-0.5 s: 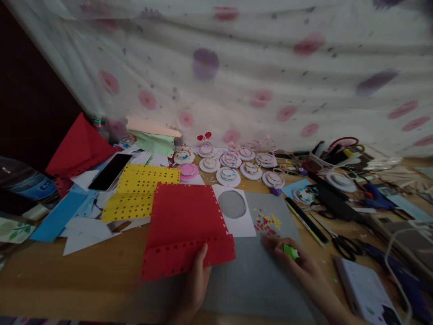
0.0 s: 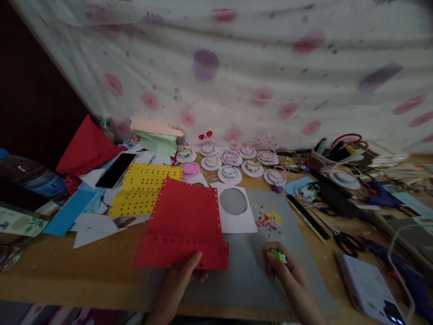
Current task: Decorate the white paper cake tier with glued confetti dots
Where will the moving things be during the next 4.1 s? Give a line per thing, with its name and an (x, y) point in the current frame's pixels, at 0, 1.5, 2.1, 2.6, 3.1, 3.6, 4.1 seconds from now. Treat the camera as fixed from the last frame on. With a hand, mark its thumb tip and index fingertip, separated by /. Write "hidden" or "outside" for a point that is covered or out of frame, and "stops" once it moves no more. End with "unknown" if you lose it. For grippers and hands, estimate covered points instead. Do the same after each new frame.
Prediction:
red hole-punched paper sheet: (185, 226) (182, 228) (185, 235) (182, 257) (189, 263) (184, 282) (188, 279)
small green craft punch: (278, 255) (237, 251) (225, 256) (236, 263) (244, 249) (243, 252) (241, 253)
left hand: (201, 251)/(200, 264) (210, 245)/(205, 260) (214, 256)/(212, 253) unknown
right hand: (269, 251)/(264, 253) (237, 236)/(232, 252) (227, 256)/(223, 248) (238, 255)/(233, 249) (240, 249)/(239, 248) (239, 254)/(244, 242) (249, 241)/(245, 241)

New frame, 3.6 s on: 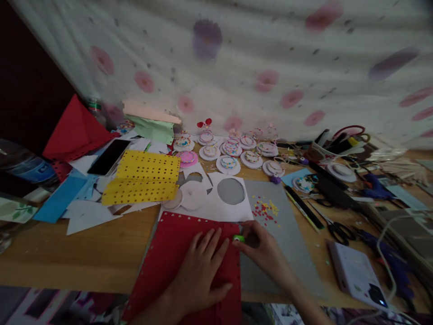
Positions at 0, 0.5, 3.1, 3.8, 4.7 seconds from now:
small green craft punch: (238, 239) (236, 240) (238, 239) (263, 235) (273, 240)
left hand: (230, 285)/(230, 240) (232, 276)/(229, 229) (233, 231)/(242, 211) (215, 255)/(222, 231) (216, 243)/(224, 228)
right hand: (235, 241)/(240, 230) (245, 229)/(240, 229) (233, 207)/(224, 218) (272, 233)/(259, 224) (269, 241)/(267, 234)

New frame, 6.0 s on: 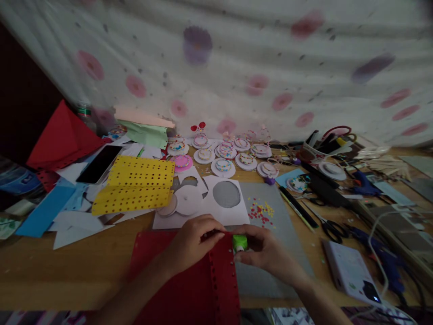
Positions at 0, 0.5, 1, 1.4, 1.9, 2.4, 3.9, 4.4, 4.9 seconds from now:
red hole-punched paper sheet: (189, 284) (193, 286) (196, 287) (196, 284) (187, 286) (189, 287) (188, 284) (189, 288) (217, 287)
small green craft punch: (239, 243) (238, 250) (237, 240) (232, 241) (228, 233) (227, 229) hidden hidden hidden
left hand: (222, 235)/(227, 235) (227, 239)/(234, 243) (231, 231)/(232, 234) (228, 231)/(229, 235) (240, 247)/(228, 230) (236, 241)/(221, 237) (211, 233)/(211, 233) (211, 215)/(200, 225) (202, 242)/(196, 234)
right hand: (233, 260)/(229, 238) (231, 267)/(231, 235) (236, 236)/(229, 235) (233, 240)/(229, 239) (225, 245)/(223, 236) (222, 239)/(222, 234) (261, 199)/(258, 202) (215, 277)/(229, 248) (253, 250)/(252, 254)

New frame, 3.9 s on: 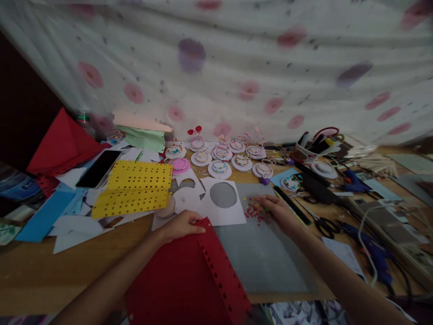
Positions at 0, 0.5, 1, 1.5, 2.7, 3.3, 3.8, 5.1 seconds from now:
red hole-punched paper sheet: (186, 278) (187, 278) (211, 271) (209, 251) (217, 270) (225, 276) (222, 279) (202, 277)
small green craft punch: hidden hidden hidden (260, 211) hidden (225, 228) hidden (234, 227)
left hand: (209, 232)/(208, 233) (207, 214)/(198, 224) (199, 240)/(193, 234) (182, 203)/(183, 199) (186, 224)/(190, 224) (208, 230)/(204, 236) (207, 231)/(206, 240) (188, 223)/(191, 232)
right hand: (256, 199)/(254, 202) (212, 274)/(226, 246) (246, 245)/(246, 250) (248, 221)/(243, 214) (265, 251)/(247, 252) (220, 236)/(216, 233) (213, 239)/(215, 239) (222, 238)/(231, 242)

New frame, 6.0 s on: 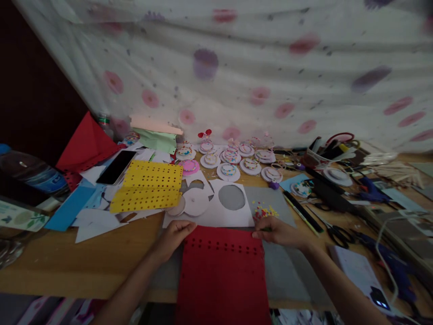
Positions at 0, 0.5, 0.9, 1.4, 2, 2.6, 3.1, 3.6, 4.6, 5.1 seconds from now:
red hole-punched paper sheet: (223, 275) (234, 280) (230, 279) (231, 279) (227, 284) (224, 284) (223, 282) (223, 282) (222, 282) (220, 282)
small green craft punch: (266, 229) (223, 224) (214, 215) (210, 217) (208, 220) (208, 222) (208, 221) (208, 220) (208, 219) (206, 225)
left hand: (198, 224)/(195, 238) (208, 226)/(210, 230) (200, 226)/(204, 223) (204, 225)/(203, 228) (204, 227)/(202, 232) (203, 228)/(201, 232) (204, 227)/(202, 231) (204, 227)/(202, 231) (204, 226)/(202, 229) (201, 224)/(200, 227)
right hand: (251, 235)/(267, 241) (221, 233)/(216, 221) (213, 219)/(207, 213) (207, 217)/(202, 217) (209, 215)/(201, 215) (211, 215)/(201, 216) (210, 217)/(202, 214) (211, 218)/(203, 213) (210, 216)/(203, 212) (205, 225)/(199, 219)

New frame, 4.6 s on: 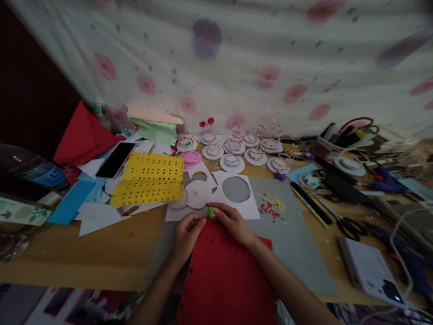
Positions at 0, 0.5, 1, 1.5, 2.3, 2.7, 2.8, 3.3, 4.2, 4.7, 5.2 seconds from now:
small green craft punch: (211, 212) (209, 218) (209, 219) (210, 221) (210, 221) (211, 218) (214, 217) (268, 194) (222, 214) (221, 217) (217, 218)
left hand: (207, 219)/(205, 222) (204, 217)/(203, 220) (205, 219)/(202, 226) (205, 221)/(203, 227) (214, 227)/(216, 216) (217, 225)/(216, 213) (219, 232)/(219, 219) (217, 230)/(219, 227) (215, 227)/(221, 227) (215, 228)/(219, 229) (213, 226)/(220, 224)
right hand: (213, 209)/(205, 205) (208, 219)/(202, 212) (206, 226)/(207, 227) (208, 230)/(209, 227) (217, 230)/(210, 229) (215, 227)/(209, 225) (213, 227)/(211, 223) (263, 197)/(263, 200) (222, 225)/(219, 220) (220, 229)/(218, 225) (215, 227)/(213, 223)

